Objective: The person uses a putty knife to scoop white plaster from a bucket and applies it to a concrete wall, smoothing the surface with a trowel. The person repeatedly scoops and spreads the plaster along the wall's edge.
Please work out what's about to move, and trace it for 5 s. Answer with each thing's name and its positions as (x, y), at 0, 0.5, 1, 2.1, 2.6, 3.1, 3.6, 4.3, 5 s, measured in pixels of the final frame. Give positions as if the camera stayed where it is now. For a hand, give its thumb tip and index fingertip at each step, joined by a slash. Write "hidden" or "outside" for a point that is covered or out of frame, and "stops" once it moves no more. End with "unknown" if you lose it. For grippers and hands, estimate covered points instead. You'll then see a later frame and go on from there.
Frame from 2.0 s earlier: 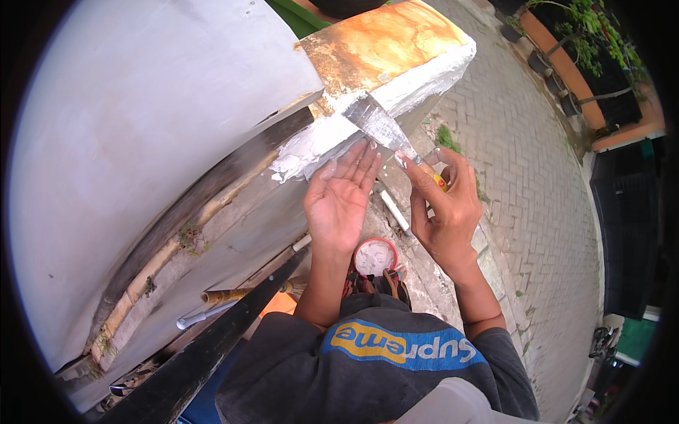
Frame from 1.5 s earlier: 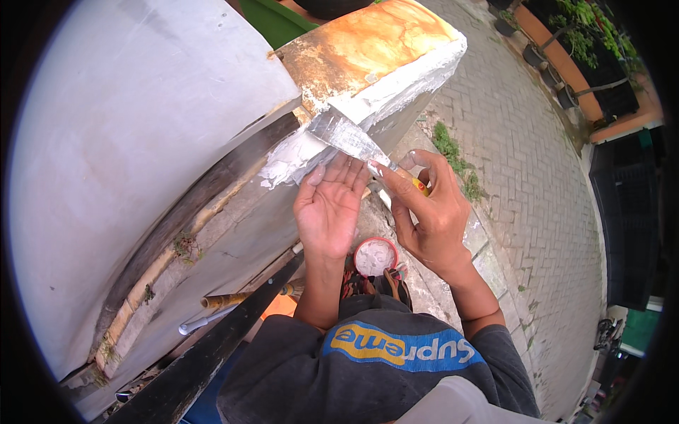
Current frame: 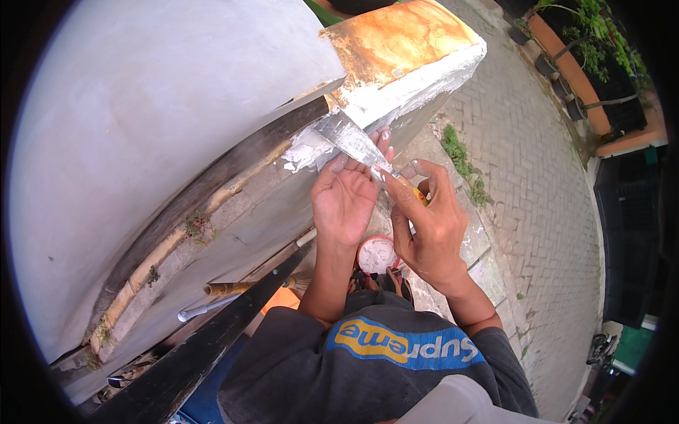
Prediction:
putty knife with wooden handle: (377, 162) (389, 181) (468, 163) (420, 139) (392, 142) (403, 143) (426, 125) (440, 107) (402, 139)
flat rectangular metal scraper: (331, 157) (329, 155) (356, 134) (345, 133) (336, 138) (339, 139) (351, 131) (355, 130) (349, 136)
left hand: (338, 154)/(369, 135) (338, 155)/(364, 131) (343, 143)/(361, 133) (344, 136)/(354, 129) (343, 138)/(356, 125) (343, 139)/(361, 132) stops
right hand: (399, 209)/(381, 174) (408, 228)/(392, 195) (470, 207)/(474, 181) (435, 182)/(424, 151) (419, 181)/(398, 154) (426, 184)/(409, 156) (447, 167)/(434, 138) (456, 151)/(446, 121) (423, 185)/(410, 151)

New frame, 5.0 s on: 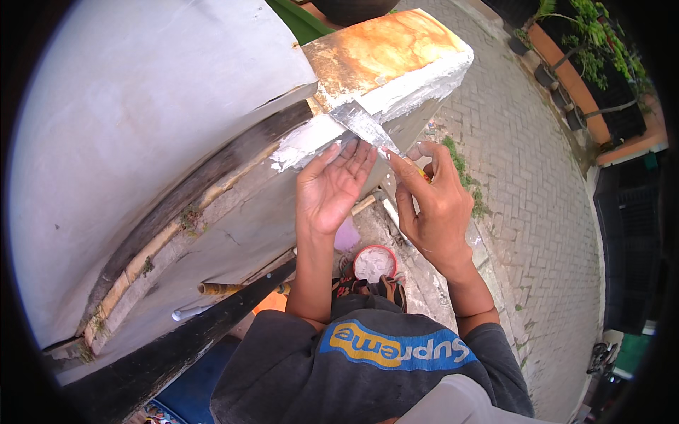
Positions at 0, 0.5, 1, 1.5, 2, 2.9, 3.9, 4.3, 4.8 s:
putty knife with wooden handle: (384, 143) (354, 168) (375, 164) (375, 164) (338, 192) (408, 161) (376, 163) (425, 172) (419, 179)
left hand: (329, 147)/(350, 137) (329, 148)/(354, 138) (329, 147)/(350, 140) (331, 149)/(347, 131) (338, 146)/(352, 140) (336, 151)/(353, 142) (326, 139)/(348, 123) (320, 138)/(340, 131) (313, 137)/(334, 134)
right hand: (406, 187)/(391, 153) (386, 208)/(360, 180) (400, 205)/(385, 173) (395, 208)/(375, 179) (370, 227)/(348, 209) (415, 198)/(411, 170) (389, 203)/(383, 175) (425, 202)/(432, 181) (437, 196)/(419, 174)

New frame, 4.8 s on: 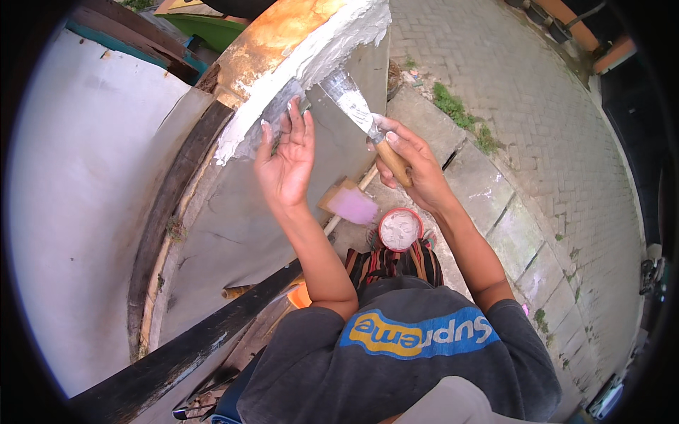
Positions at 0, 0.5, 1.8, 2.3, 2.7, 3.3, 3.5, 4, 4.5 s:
putty knife with wooden handle: (369, 127) (449, 190) (399, 242) (401, 245) (405, 242) (436, 202) (438, 169) (359, 88) (334, 87)
flat rectangular metal scraper: (273, 117) (250, 124) hidden (79, 145) (175, 123) (242, 127) (259, 133) (292, 120) (296, 121)
left hand: (259, 127)/(278, 117) (230, 135)/(252, 120) (87, 171)/(103, 170) (81, 153)/(99, 155) (156, 126)/(189, 128) (237, 129)/(256, 137) (259, 128)/(285, 134) (295, 117)/(311, 116) (300, 116)/(312, 109)
right hand: (391, 137)/(370, 122) (452, 198)/(450, 193) (402, 247)/(402, 246) (402, 246)/(402, 247) (407, 239)/(406, 242) (442, 196)/(437, 201) (451, 165)/(438, 167) (385, 114)/(374, 92) (374, 111)/(347, 92)

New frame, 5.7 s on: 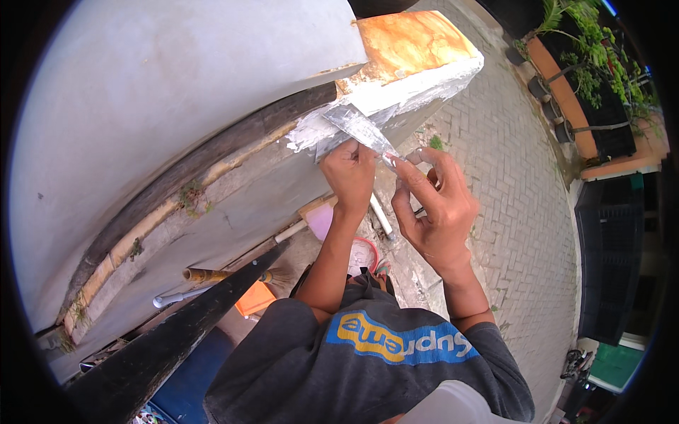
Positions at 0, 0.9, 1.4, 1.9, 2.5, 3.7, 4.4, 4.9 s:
putty knife with wooden handle: (382, 147) (354, 163) (403, 144) (415, 131) (363, 161) (381, 152) (342, 157) (351, 179)
flat rectangular metal scraper: (342, 138) (358, 127) (351, 133) (354, 130) stops
left hand: (367, 139)/(371, 137) (368, 135)/(370, 129) (365, 134)/(374, 134) (364, 129)/(373, 126) (367, 130)/(373, 128) (368, 137)/(373, 133) (367, 137)/(370, 126) (364, 123)/(375, 119)
right hand: (409, 188)/(397, 161) (386, 200)/(368, 178) (425, 182)/(422, 156) (426, 173)/(426, 142) (390, 200)/(373, 173) (418, 193)/(405, 163) (355, 198)/(347, 166) (361, 223)/(355, 192)

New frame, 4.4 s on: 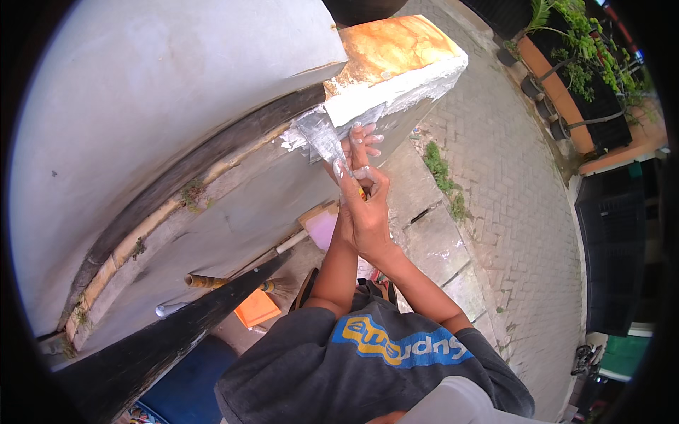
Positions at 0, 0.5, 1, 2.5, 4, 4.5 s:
putty knife with wooden handle: (336, 158) (346, 179) (384, 174) (359, 147) (362, 158) (386, 139)
right hand: (351, 197)/(341, 165) (358, 223)/(350, 190) (401, 211)/(388, 186) (388, 183)/(368, 162) (384, 190)/(372, 169) (405, 173)/(398, 150)

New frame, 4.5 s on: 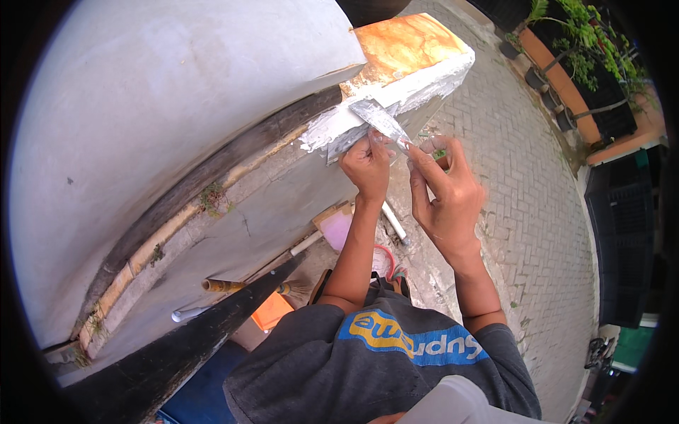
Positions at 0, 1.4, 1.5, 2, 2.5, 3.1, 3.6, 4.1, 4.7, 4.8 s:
putty knife with wooden handle: (400, 138) (412, 121) (426, 117) (391, 143) (428, 119) (422, 123) (410, 124) (422, 116) (425, 118) (448, 107)
right hand: (420, 170)/(412, 148) (433, 151)/(419, 130) (438, 149)/(427, 126) (409, 176)/(396, 152) (438, 152)/(434, 126) (433, 157)/(426, 134) (423, 155)/(415, 134) (434, 143)/(434, 126) (440, 143)/(434, 125) (456, 135)/(452, 117)

